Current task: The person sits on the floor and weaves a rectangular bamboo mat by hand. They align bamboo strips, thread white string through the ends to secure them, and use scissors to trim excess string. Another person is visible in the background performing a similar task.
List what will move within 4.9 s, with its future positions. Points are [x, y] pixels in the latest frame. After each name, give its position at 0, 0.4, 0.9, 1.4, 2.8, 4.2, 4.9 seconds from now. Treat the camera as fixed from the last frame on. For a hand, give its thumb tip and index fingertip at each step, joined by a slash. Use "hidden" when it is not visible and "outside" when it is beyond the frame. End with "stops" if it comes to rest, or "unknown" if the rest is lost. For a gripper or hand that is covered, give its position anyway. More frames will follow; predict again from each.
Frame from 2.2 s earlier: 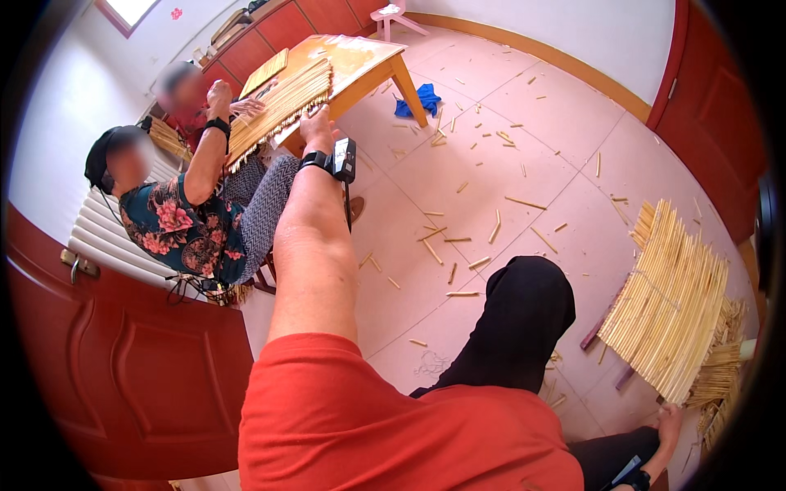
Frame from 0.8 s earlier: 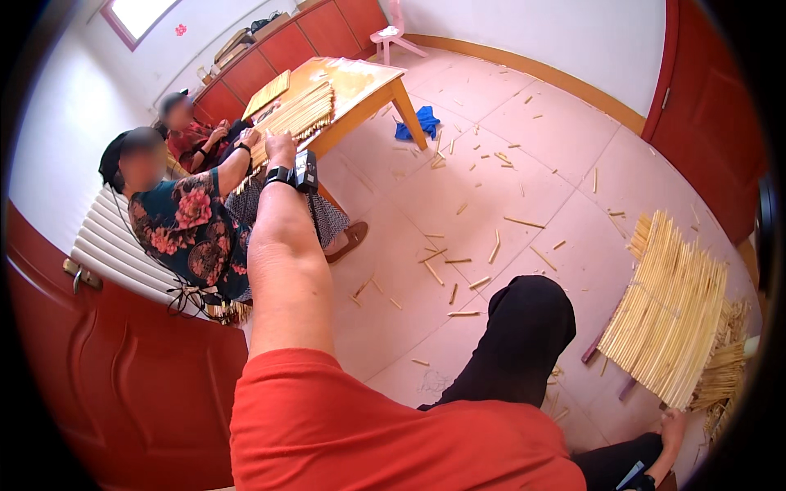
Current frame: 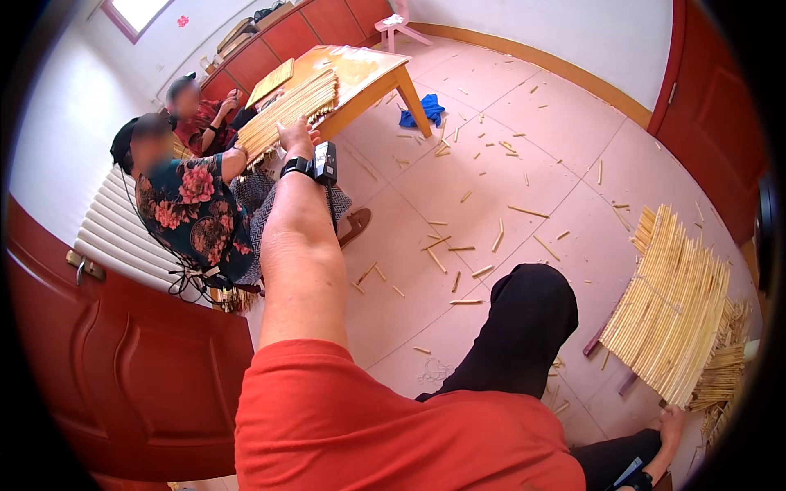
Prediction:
black-handled scissors: hidden hidden hidden hidden [266, 130] [593, 434] [617, 450]
left hand: [307, 115]/[282, 121] [382, 58]/[405, 61] [317, 110]/[331, 115] [389, 83]/[396, 92] [267, 140]/[277, 147] [586, 412]/[576, 417] [649, 357]/[647, 351]
right hand: [664, 415]/[664, 413] [668, 413]/[669, 412] [667, 410]/[667, 409] [667, 413]/[666, 411] [691, 443]/[692, 445] [581, 453]/[605, 429] [613, 459]/[603, 441]

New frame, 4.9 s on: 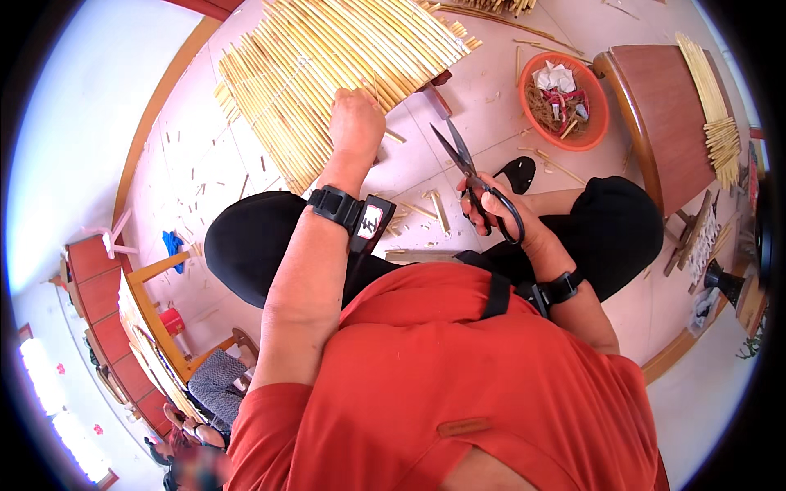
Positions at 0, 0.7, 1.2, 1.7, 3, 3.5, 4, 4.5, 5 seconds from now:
black-handled scissors: [474, 182] [427, 164] [394, 144] [389, 141] [487, 153] [496, 121] stops
white string: [307, 76] [328, 77] [331, 90] [328, 92] [302, 69] stops
long metal needle: hidden hidden hidden hidden hidden [425, 149] [447, 176] [452, 173] [457, 168]
left hand: [373, 100]/[364, 102] [371, 98]/[366, 81] [353, 111]/[351, 111] [354, 116]/[351, 116] [387, 131]/[389, 131] [424, 168]/[427, 168] [441, 190]/[438, 187] [402, 157]/[400, 156] [446, 170]/[438, 172]
right hand: [485, 193]/[463, 189] [441, 162]/[415, 177] [407, 135]/[383, 161] [403, 127]/[378, 159] [475, 152]/[497, 156] [443, 161]/[436, 158] [458, 186]/[461, 185] [492, 183]/[496, 182] [467, 171]/[472, 170]

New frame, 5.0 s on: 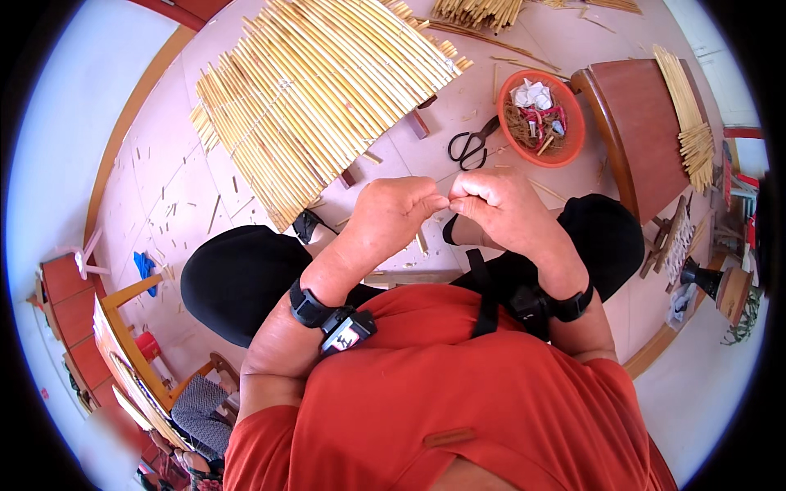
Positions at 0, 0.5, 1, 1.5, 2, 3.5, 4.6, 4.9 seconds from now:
woven bamboo mat: [319, 101] [319, 101] [321, 92] [343, 112] [318, 112] [335, 111] [329, 98] [321, 101]
white string: [284, 87] [284, 87] [284, 87] [284, 87] [279, 104] [354, 57] [364, 76] [345, 86]
long metal needle: [447, 199] [494, 451] hidden hidden hidden outside [462, 71] [472, 94]
left hand: [435, 201]/[427, 202] [249, 138]/[228, 130] [242, 155]/[250, 152] [231, 136]/[236, 139] [200, 81]/[209, 92] [328, 116]/[279, 98] [274, 189]/[285, 187] [244, 184]/[253, 182]
right hand: [459, 202]/[462, 201] [509, 417]/[499, 395] outside [361, 110]/[377, 129] [346, 110]/[353, 107] outside [469, 58]/[466, 66] [485, 98]/[485, 107]

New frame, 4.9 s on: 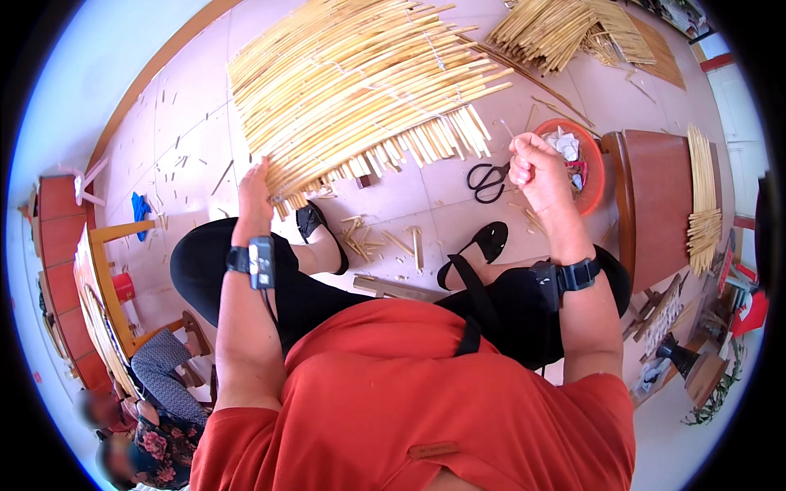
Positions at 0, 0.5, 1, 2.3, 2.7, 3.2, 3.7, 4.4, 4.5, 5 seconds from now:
white string: [387, 90] [372, 99] [368, 106] [359, 132] [342, 131] [314, 113] [319, 108] [323, 104] [332, 119] [332, 119]
long metal needle: [508, 131] hidden hidden hidden outside [398, 144] [383, 128] [383, 137] [398, 127] [457, 89]
left hand: [262, 158]/[270, 159] [369, 127]/[368, 110] [404, 139]/[401, 140] [406, 214]/[404, 214] [366, 212]/[368, 210] [384, 143]/[400, 131] [362, 123]/[369, 120] [355, 134]/[354, 134] [374, 171]/[374, 172] [332, 186]/[341, 181]
right hand: [519, 139]/[517, 148] [499, 136]/[492, 142] [573, 461]/[538, 471] outside outside [419, 154]/[413, 170] [394, 137]/[392, 149] [387, 134]/[386, 146] [397, 124]/[394, 138] [463, 92]/[455, 99]

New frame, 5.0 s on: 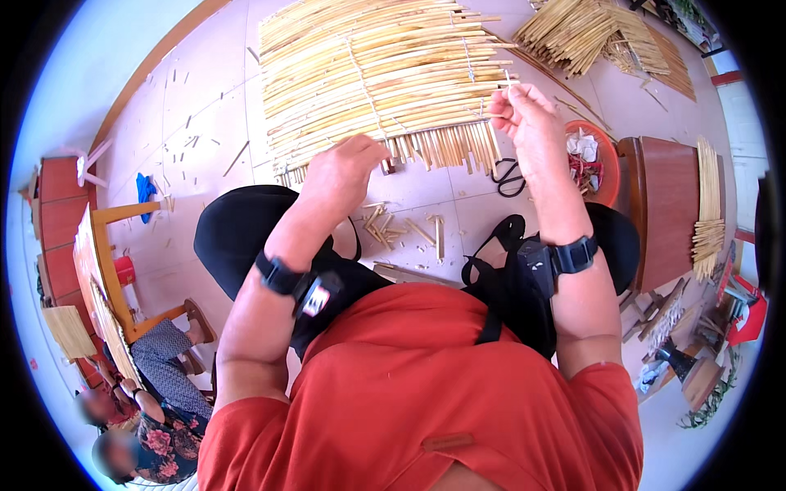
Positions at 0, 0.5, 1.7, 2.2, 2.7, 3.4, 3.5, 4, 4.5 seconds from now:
white string: [371, 104] [396, 122] [368, 20] [358, 21] [365, 25] [388, 24] [393, 29] [407, 24] [401, 24]
long metal needle: [508, 83] [531, 87] hidden hidden hidden [484, 48] [499, 53] [544, 36] [584, 25]
left hand: [375, 168]/[383, 164] [393, 116]/[394, 113] [440, 20]/[439, 25] [421, 12]/[428, 19] [425, 12]/[428, 22] [475, 63]/[466, 46] [483, 71]/[474, 50] [515, 86]/[510, 71] [496, 67]/[496, 58]
right hand: [515, 88]/[506, 93] [537, 94]/[528, 101] [448, 8]/[443, 15] [430, 39]/[433, 51] [432, 59]/[436, 70] [486, 53]/[502, 39] [503, 50]/[519, 46] [516, 73]/[539, 62] [583, 13]/[572, 25]

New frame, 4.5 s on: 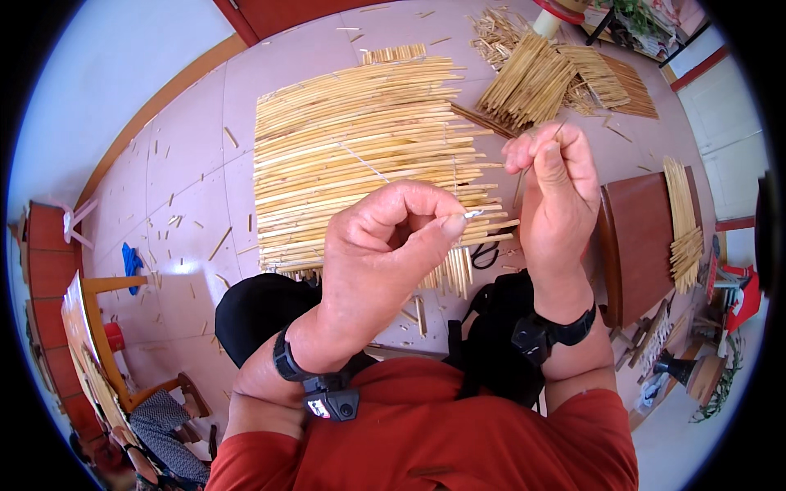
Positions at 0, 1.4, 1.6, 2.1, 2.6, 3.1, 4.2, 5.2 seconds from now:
white string: [371, 168] [391, 165] [389, 167] [386, 163] [372, 153] [390, 163] [388, 156] [393, 162]
long metal needle: [540, 153] [408, 220] [404, 224] [403, 257] [404, 174] hidden hidden [408, 238]
left hand: [456, 226]/[456, 218] [439, 301]/[453, 294] [443, 311]/[455, 301] [413, 322]/[422, 328] [393, 167]/[389, 175] [391, 319]/[422, 331] [402, 233]/[392, 245] [469, 302]/[469, 304]
right hand: [541, 143]/[529, 153] [414, 216]/[418, 223] [413, 221]/[417, 226] [406, 235]/[410, 236] [406, 182]/[407, 194] [413, 225]/[412, 233] [407, 200]/[411, 213] [414, 234]/[413, 235]

